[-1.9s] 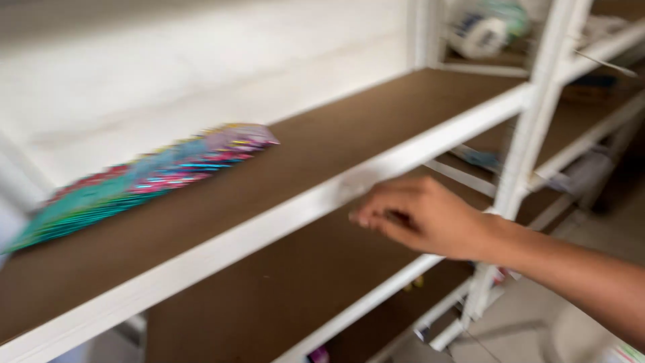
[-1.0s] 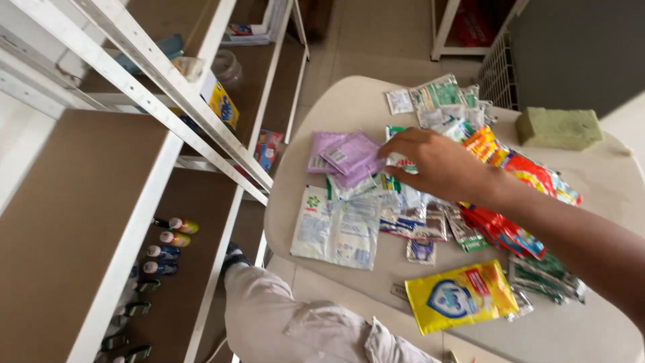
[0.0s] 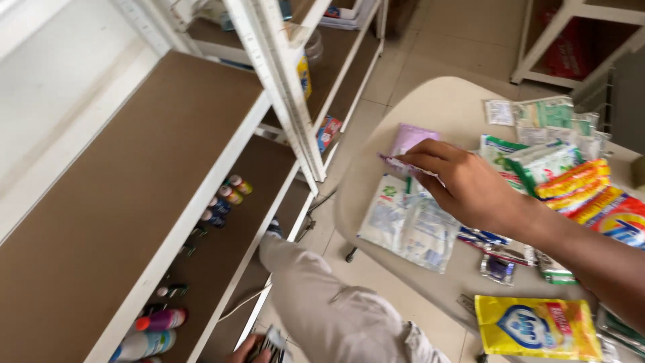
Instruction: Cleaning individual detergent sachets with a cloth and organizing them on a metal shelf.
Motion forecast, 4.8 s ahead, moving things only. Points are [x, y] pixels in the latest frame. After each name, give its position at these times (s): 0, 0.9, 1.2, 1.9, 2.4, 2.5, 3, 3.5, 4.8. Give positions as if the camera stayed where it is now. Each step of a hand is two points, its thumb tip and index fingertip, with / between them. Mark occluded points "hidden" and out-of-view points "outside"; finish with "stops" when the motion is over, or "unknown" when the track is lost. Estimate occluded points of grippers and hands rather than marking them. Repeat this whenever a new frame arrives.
purple Downy sachet: [403, 164] [252, 298] [231, 295] [238, 288] [240, 270] [240, 267] [250, 293] [255, 288] [245, 282]
striped blue and grey sock cloth: [270, 347] [221, 327] [211, 330] [201, 329] [228, 315] [231, 314] [226, 321] [232, 317] [238, 320]
left hand: [266, 354]/[270, 341] [203, 315]/[204, 307] [194, 316]/[198, 314] [152, 317]/[164, 314] [210, 303]/[212, 292] [211, 300]/[216, 290] [213, 299]/[207, 290] [220, 293]/[221, 294] [225, 299]/[221, 291]
right hand: [425, 179]/[405, 162] [245, 298]/[245, 298] [243, 282]/[234, 281] [241, 286]/[233, 276] [241, 275]/[240, 268] [239, 274]/[237, 264] [246, 289]/[235, 284] [250, 277]/[236, 280] [234, 279]/[230, 282]

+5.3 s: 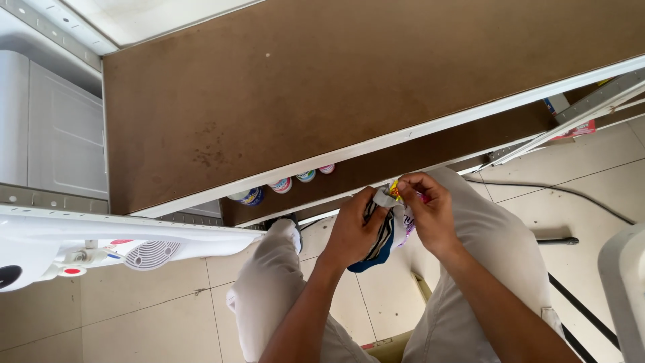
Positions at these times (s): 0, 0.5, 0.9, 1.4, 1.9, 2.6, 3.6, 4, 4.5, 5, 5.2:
purple Downy sachet: [406, 212] [415, 199] [404, 204] [400, 207] [395, 220] [391, 222] [400, 214] [397, 219] [397, 223] [393, 200] [404, 198]
striped blue and grey sock cloth: [380, 232] [379, 237] [372, 239] [339, 234] [371, 227] [353, 231] [368, 226] [360, 231] [336, 229] [353, 226] [348, 240]
left hand: [382, 207]/[386, 204] [381, 213]/[384, 212] [368, 217]/[374, 221] [336, 199]/[328, 200] [366, 198]/[373, 198] [353, 197]/[353, 215] [376, 207]/[371, 200] [370, 215]/[370, 204] [343, 207]/[337, 194] [356, 197]/[354, 186] [361, 217]/[357, 199]
right hand: [397, 187]/[396, 187] [421, 170]/[420, 172] [417, 179]/[414, 176] [397, 196]/[402, 185] [388, 212]/[384, 203] [389, 209]/[385, 204] [390, 216]/[377, 209] [396, 207]/[391, 205] [397, 209]/[394, 204] [394, 201]/[396, 188] [411, 186]/[409, 177]

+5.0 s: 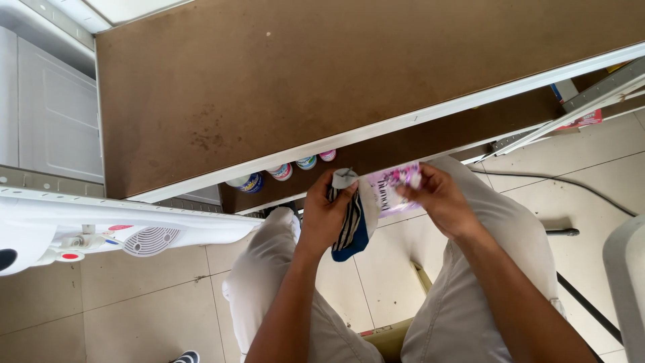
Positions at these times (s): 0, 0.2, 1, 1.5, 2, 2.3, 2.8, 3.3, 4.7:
purple Downy sachet: [394, 189] [405, 187] [399, 214] [405, 207] [409, 194] [398, 200] [408, 196] [395, 168] [396, 155]
striped blue and grey sock cloth: [353, 216] [348, 230] [367, 220] [372, 219] [368, 234] [357, 217] [380, 221] [380, 225] [376, 186]
left hand: [356, 186]/[354, 175] [361, 206]/[357, 188] [374, 197]/[375, 189] [378, 193]/[380, 190] [381, 217]/[382, 211] [363, 192]/[364, 183] [388, 199]/[387, 192] [370, 190]/[379, 200] [415, 215]/[414, 184]
right hand: [395, 190]/[397, 176] [412, 174]/[410, 166] [391, 201]/[382, 193] [389, 183]/[386, 182] [407, 163]/[406, 166] [388, 180]/[388, 179] [394, 172]/[393, 173] [417, 170]/[402, 155] [426, 168]/[398, 174]

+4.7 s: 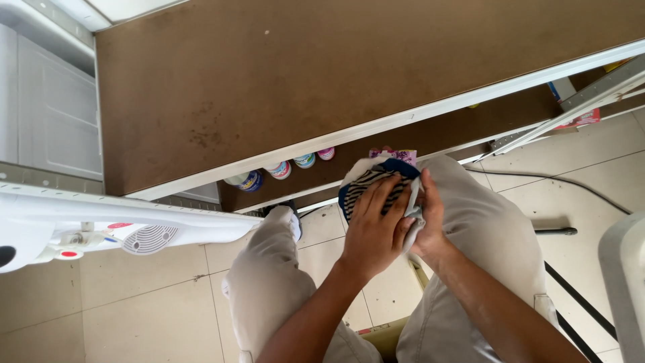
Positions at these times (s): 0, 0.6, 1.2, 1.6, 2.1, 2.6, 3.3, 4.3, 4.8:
purple Downy sachet: [396, 157] [405, 174] [404, 169] [402, 165] [403, 171] [394, 191] [384, 212] [388, 190] [387, 199]
striped blue and grey sock cloth: [375, 189] [367, 193] [369, 190] [382, 209] [380, 214] [370, 195] [351, 200] [328, 198] [358, 210]
left hand: [414, 218]/[413, 187] [396, 199]/[392, 165] [397, 202]/[399, 167] [418, 226]/[420, 193] [411, 218]/[411, 184] [408, 201]/[404, 163] [367, 172]/[361, 167] [314, 179]/[305, 162] [355, 181]/[353, 176]
right hand: [426, 171]/[398, 176] [428, 175]/[385, 175] [435, 179]/[388, 180] [460, 155]/[398, 165] [448, 167]/[393, 172] [432, 178]/[382, 184] [384, 215]/[375, 188] [399, 183]/[384, 169] [386, 194]/[379, 188]

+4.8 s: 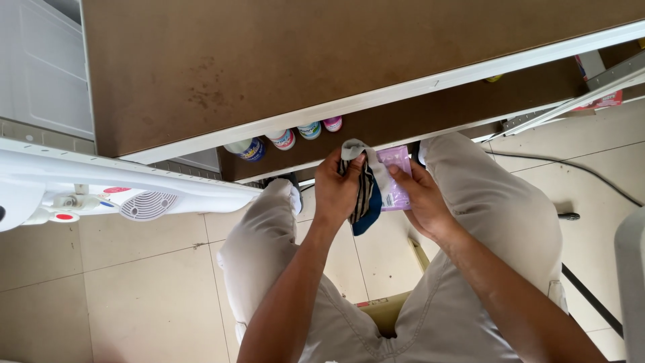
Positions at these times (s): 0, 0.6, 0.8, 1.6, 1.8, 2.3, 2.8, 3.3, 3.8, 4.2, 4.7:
purple Downy sachet: [394, 177] [401, 177] [398, 180] [397, 188] [400, 192] [406, 187] [400, 182] [416, 164] [403, 178] stops
striped blue and grey sock cloth: [364, 188] [362, 197] [344, 184] [361, 199] [369, 197] [376, 195] [371, 194] [348, 192] [370, 192] stops
left hand: [362, 156]/[361, 151] [370, 170]/[369, 164] [341, 153]/[346, 150] [377, 173]/[376, 164] [382, 176]/[374, 166] [385, 168]/[378, 163] [382, 168]/[374, 155] [357, 168]/[353, 151] [380, 164]/[373, 149] [383, 173]/[377, 159] [385, 173]/[382, 155]
right hand: [394, 172]/[386, 165] [392, 161]/[400, 181] [390, 168]/[401, 186] [387, 183]/[396, 200] [383, 184]/[398, 202] [388, 177]/[399, 199] [392, 180]/[389, 190] [421, 148]/[425, 163] [390, 166]/[391, 149] [398, 157]/[398, 153] [392, 161]/[393, 157]

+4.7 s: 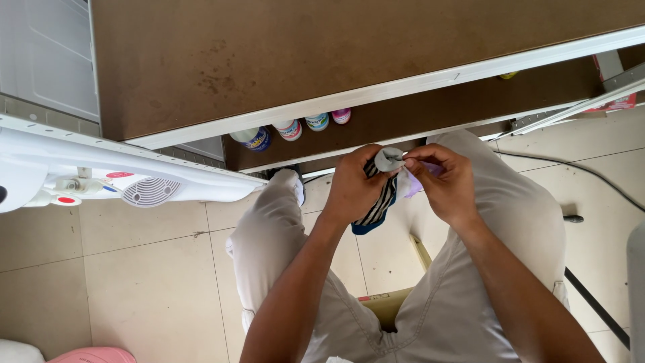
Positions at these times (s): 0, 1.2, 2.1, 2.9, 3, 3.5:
purple Downy sachet: [415, 178] [397, 177] [413, 180] [411, 173] [412, 176] [408, 179]
left hand: [395, 172]/[393, 154] [367, 184]/[388, 170] [397, 156]/[385, 147] [396, 162]/[387, 160] [396, 165]/[386, 160] [384, 169]/[381, 161]
right hand: [401, 161]/[403, 158] [392, 198]/[390, 174] [401, 170]/[399, 173] [404, 163]/[405, 167] [408, 161]/[408, 165] [411, 171]/[412, 173]

